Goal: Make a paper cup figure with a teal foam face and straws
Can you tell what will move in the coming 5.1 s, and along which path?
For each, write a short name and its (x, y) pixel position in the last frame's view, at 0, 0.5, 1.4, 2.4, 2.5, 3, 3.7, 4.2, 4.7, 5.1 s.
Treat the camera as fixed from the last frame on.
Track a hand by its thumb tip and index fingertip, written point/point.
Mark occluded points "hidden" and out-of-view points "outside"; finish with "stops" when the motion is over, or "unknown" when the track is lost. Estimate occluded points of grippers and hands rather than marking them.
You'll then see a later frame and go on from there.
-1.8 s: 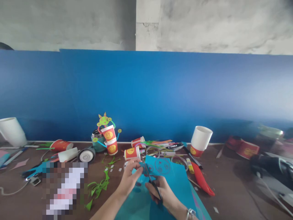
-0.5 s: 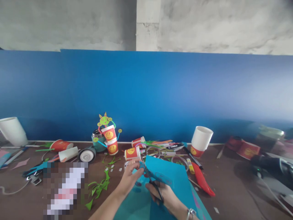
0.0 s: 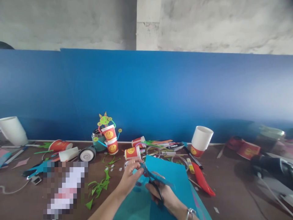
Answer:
black-handled scissors: (152, 180) (151, 180) (151, 180) (151, 181) (153, 180) (156, 176) (158, 171) (157, 173) (154, 176) (154, 176)
teal foam piece with drawn face: (160, 179) (161, 179) (162, 178) (161, 175) (160, 169) (159, 165) (152, 163) (132, 156) (143, 162) (143, 162)
small round teal cutout: hidden hidden hidden (141, 168) (140, 169) (137, 178) (137, 181) (138, 184) hidden hidden
left hand: (144, 168)/(141, 173) (143, 167)/(141, 173) (142, 167)/(140, 171) (140, 166)/(139, 172) (139, 167)/(137, 173) (137, 181)/(140, 180) (147, 176)/(145, 178) (135, 158)/(135, 163) (144, 166)/(144, 171) (145, 166)/(147, 170)
right hand: (145, 184)/(144, 180) (144, 184)/(143, 183) (144, 185)/(143, 185) (145, 186)/(154, 202) (145, 183)/(153, 196) (149, 179)/(156, 195) (151, 174)/(153, 177) (150, 176)/(150, 175) (147, 178)/(147, 181) (147, 176)/(149, 182)

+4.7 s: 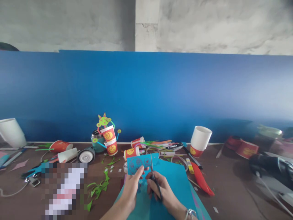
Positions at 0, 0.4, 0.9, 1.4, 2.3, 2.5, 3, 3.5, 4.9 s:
left hand: (143, 166)/(143, 171) (144, 167)/(146, 170) (145, 168)/(148, 171) (147, 169)/(147, 170) (145, 167)/(145, 170) (142, 166)/(140, 170) (147, 171)/(148, 172) stops

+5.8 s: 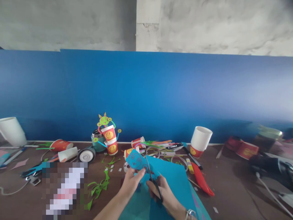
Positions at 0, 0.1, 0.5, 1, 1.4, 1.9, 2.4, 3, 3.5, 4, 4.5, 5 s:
teal foam piece with drawn face: (139, 163) (139, 163) (139, 160) (140, 161) (140, 161) (138, 159) (141, 161) (143, 159) (143, 159) (139, 155) (145, 159) (149, 159)
left hand: (146, 168)/(148, 170) (146, 168)/(147, 171) (145, 167)/(145, 171) (144, 167)/(145, 169) (144, 166)/(146, 166) (142, 165)/(143, 169) (145, 168)/(148, 170) (147, 168)/(147, 176) (146, 169)/(147, 174) (141, 164)/(144, 168) (143, 168)/(143, 175) (147, 169)/(145, 178)
right hand: (143, 180)/(146, 181) (144, 181)/(145, 178) (145, 180)/(149, 170) (145, 182)/(145, 176) (144, 183)/(144, 177) (144, 182)/(148, 168) (145, 183)/(147, 170) (146, 180)/(148, 169) (146, 180)/(147, 170) (145, 184)/(146, 170) (146, 183)/(147, 170) (146, 181)/(148, 169)

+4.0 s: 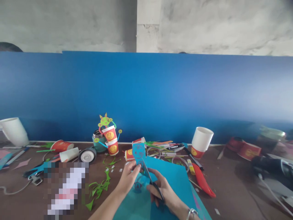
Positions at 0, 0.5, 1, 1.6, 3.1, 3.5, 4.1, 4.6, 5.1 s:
teal foam piece with drawn face: (140, 155) (145, 160) (149, 160) (151, 164) (156, 163) stops
left hand: (142, 164)/(144, 169) (144, 169)/(143, 175) (148, 169)/(146, 178) (146, 171)/(142, 179) (146, 167)/(148, 176) (149, 169)/(148, 178) (147, 168)/(147, 176) (146, 168)/(143, 177) (144, 167)/(144, 175)
right hand: (145, 184)/(146, 170) (147, 184)/(148, 171) (146, 181)/(149, 170) (146, 183)/(150, 171) (146, 180)/(146, 185) stops

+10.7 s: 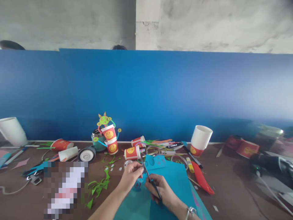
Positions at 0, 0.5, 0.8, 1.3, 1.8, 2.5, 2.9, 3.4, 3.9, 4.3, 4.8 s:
black-handled scissors: (150, 179) (164, 170) (169, 167) (169, 168) (163, 171) (155, 173) stops
teal foam piece with drawn face: (156, 162) (156, 162) (156, 162) (157, 154) (153, 164) (150, 155) stops
small round teal cutout: (143, 167) (139, 179) (140, 180) (141, 183) (142, 185) hidden hidden hidden hidden hidden hidden
left hand: (145, 167)/(143, 172) (143, 183)/(141, 182) (151, 169)/(151, 165) (155, 166)/(153, 166) (146, 162)/(144, 162) (148, 163)/(146, 167) (149, 164)/(148, 169) (150, 164)/(147, 170) (150, 165)/(149, 168) (149, 164)/(148, 164) (148, 163)/(148, 169)
right hand: (142, 184)/(146, 187) (158, 165)/(157, 170) (162, 163)/(162, 167) (162, 163)/(164, 161) (158, 167)/(159, 164) (147, 177)/(149, 176) (148, 176)/(149, 177) stops

